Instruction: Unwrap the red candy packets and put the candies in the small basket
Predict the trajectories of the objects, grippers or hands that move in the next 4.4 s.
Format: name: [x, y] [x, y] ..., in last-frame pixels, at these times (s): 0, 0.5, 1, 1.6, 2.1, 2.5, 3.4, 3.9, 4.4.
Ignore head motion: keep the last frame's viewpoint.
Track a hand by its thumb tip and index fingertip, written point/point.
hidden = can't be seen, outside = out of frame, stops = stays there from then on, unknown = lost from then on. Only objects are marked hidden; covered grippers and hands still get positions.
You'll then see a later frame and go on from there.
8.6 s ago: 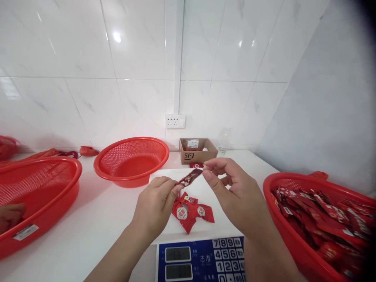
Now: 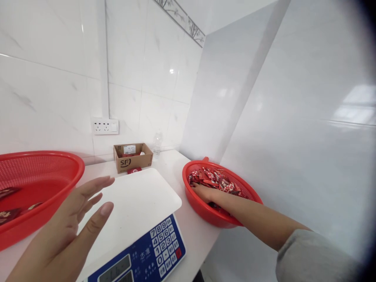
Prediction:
small orange-red candy packet: hidden hidden hidden [97, 200] [107, 191] [119, 199] [118, 208] stops
small orange-red candy packet: hidden hidden hidden hidden [112, 183] [135, 174] [126, 183] [114, 196] [115, 209]
dark red candy packet with white label: hidden hidden hidden [115, 175] [136, 157] [153, 155] [139, 162] [144, 160] [140, 166]
large red and white flower-print packet: hidden hidden [205, 166] [131, 189] [146, 174] [160, 173] [148, 180] [154, 178] [152, 190]
long maroon candy packet: hidden hidden hidden [120, 222] [136, 203] [149, 194] [144, 204] [148, 205] [144, 215]

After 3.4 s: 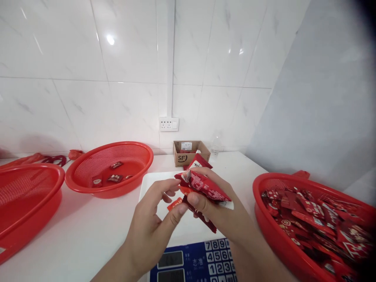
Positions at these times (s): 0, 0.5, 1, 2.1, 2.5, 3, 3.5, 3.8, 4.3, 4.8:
small orange-red candy packet: [185, 190] [172, 199] [172, 215] [185, 216] [158, 219] stops
dark red candy packet with white label: [199, 164] [203, 162] [198, 169] [217, 161] [198, 170] [163, 200] [171, 199] [171, 202] [173, 199] [187, 211]
large red and white flower-print packet: [208, 188] [215, 188] [212, 202] [226, 193] [202, 202] [204, 220] [212, 204] [211, 208] [211, 203] [221, 192]
long maroon candy packet: [203, 217] [206, 219] [202, 230] [208, 210] hidden hidden hidden hidden hidden [212, 217]
left hand: [180, 200]/[181, 187] [176, 194]/[168, 197] [185, 207]/[174, 208] [189, 215]/[184, 224] [172, 188]/[178, 182] [165, 187]/[177, 192] [186, 203]/[189, 199] [180, 204]/[188, 202] [180, 203]/[176, 216] [184, 209]/[189, 195]
right hand: [184, 194]/[184, 177] [189, 188]/[193, 175] [185, 202]/[182, 187] [200, 189]/[198, 174] [192, 202]/[178, 187] [180, 225]/[170, 213] [181, 203]/[183, 195] [181, 206]/[182, 199] [182, 201]/[183, 197] [195, 187]/[195, 176]

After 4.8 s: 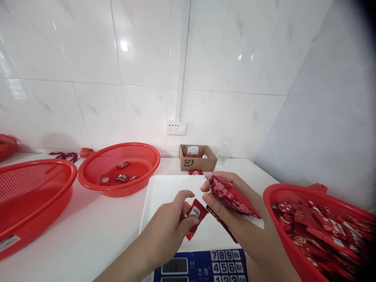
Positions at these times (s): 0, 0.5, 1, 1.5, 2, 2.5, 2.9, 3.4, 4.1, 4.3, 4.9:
large red and white flower-print packet: [234, 199] [191, 206] [180, 193] [185, 205] [181, 217] [193, 213] [189, 210] [189, 210] [183, 201] [181, 205] [180, 220]
long maroon candy packet: [223, 224] [216, 208] [211, 197] [215, 215] [207, 226] [221, 225] [209, 241] [211, 241] [207, 243] [207, 249] [211, 234]
left hand: [192, 214]/[196, 200] [195, 203]/[183, 216] [181, 192]/[181, 186] [188, 205]/[184, 197] [191, 206]/[184, 219] [199, 223]/[197, 208] [197, 219]/[200, 208] [195, 212]/[201, 202] [189, 204]/[196, 195] [190, 207]/[203, 222] [196, 222]/[208, 235]
right hand: [206, 191]/[206, 181] [194, 206]/[179, 183] [201, 190]/[193, 172] [185, 215]/[195, 224] [172, 232]/[194, 234] [188, 215]/[205, 234] [190, 211]/[187, 229] [190, 208]/[195, 227] [182, 212]/[195, 231] [179, 218]/[193, 238] [180, 236]/[199, 252]

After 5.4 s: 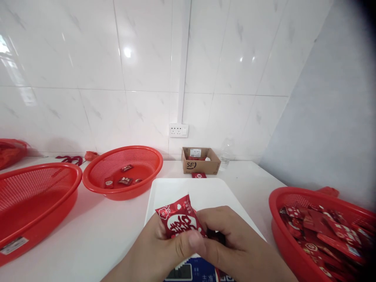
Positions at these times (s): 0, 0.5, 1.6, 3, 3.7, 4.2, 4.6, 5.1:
large red and white flower-print packet: [180, 222] [180, 227] [180, 225] [198, 228] [195, 223] [195, 219] [191, 217] [194, 210]
long maroon candy packet: [216, 237] [218, 241] [217, 238] [217, 234] [214, 254] [219, 253] [213, 251] [218, 244]
left hand: [204, 232]/[220, 230] [208, 229]/[219, 232] [208, 228]/[222, 233] [197, 220]/[206, 238] [193, 208]/[187, 231] [194, 216]/[193, 222] [190, 210]/[189, 228] [195, 211]/[191, 215]
right hand: [185, 241]/[208, 253] [194, 241]/[210, 252] [193, 239]/[209, 252] [182, 243]/[193, 250] [189, 234]/[197, 240] [189, 223]/[196, 236] [186, 221]/[192, 236] [195, 204]/[201, 226]

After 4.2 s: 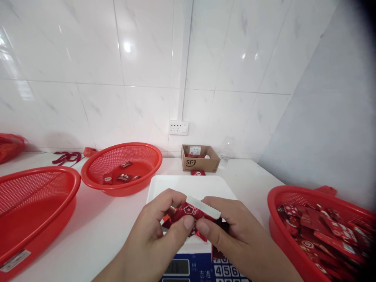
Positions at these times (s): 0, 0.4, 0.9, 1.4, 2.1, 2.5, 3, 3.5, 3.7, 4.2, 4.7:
large red and white flower-print packet: [194, 215] [190, 214] [193, 207] [196, 215] [197, 217] [190, 221] [195, 218] [189, 221] [188, 221] [192, 208] [200, 210]
long maroon candy packet: [217, 250] [212, 248] [217, 241] [210, 253] [208, 256] [204, 268] [214, 236] [208, 238] [209, 238] [205, 253] [206, 249]
left hand: [193, 213]/[192, 219] [189, 207]/[188, 225] [194, 208]/[190, 211] [197, 213]/[193, 227] [197, 220]/[190, 236] [191, 215]/[180, 239] [196, 218]/[191, 230] [210, 225]/[208, 230] [210, 226]/[207, 228] [191, 202]/[185, 224] [188, 203]/[189, 230]
right hand: [188, 220]/[195, 233] [185, 218]/[190, 233] [194, 200]/[200, 223] [196, 219]/[191, 236] [191, 212]/[188, 234] [177, 241]/[184, 248] [179, 243]/[184, 241] [178, 250]/[180, 249] [178, 249]/[180, 252] [178, 224]/[191, 238] [179, 223]/[192, 233]

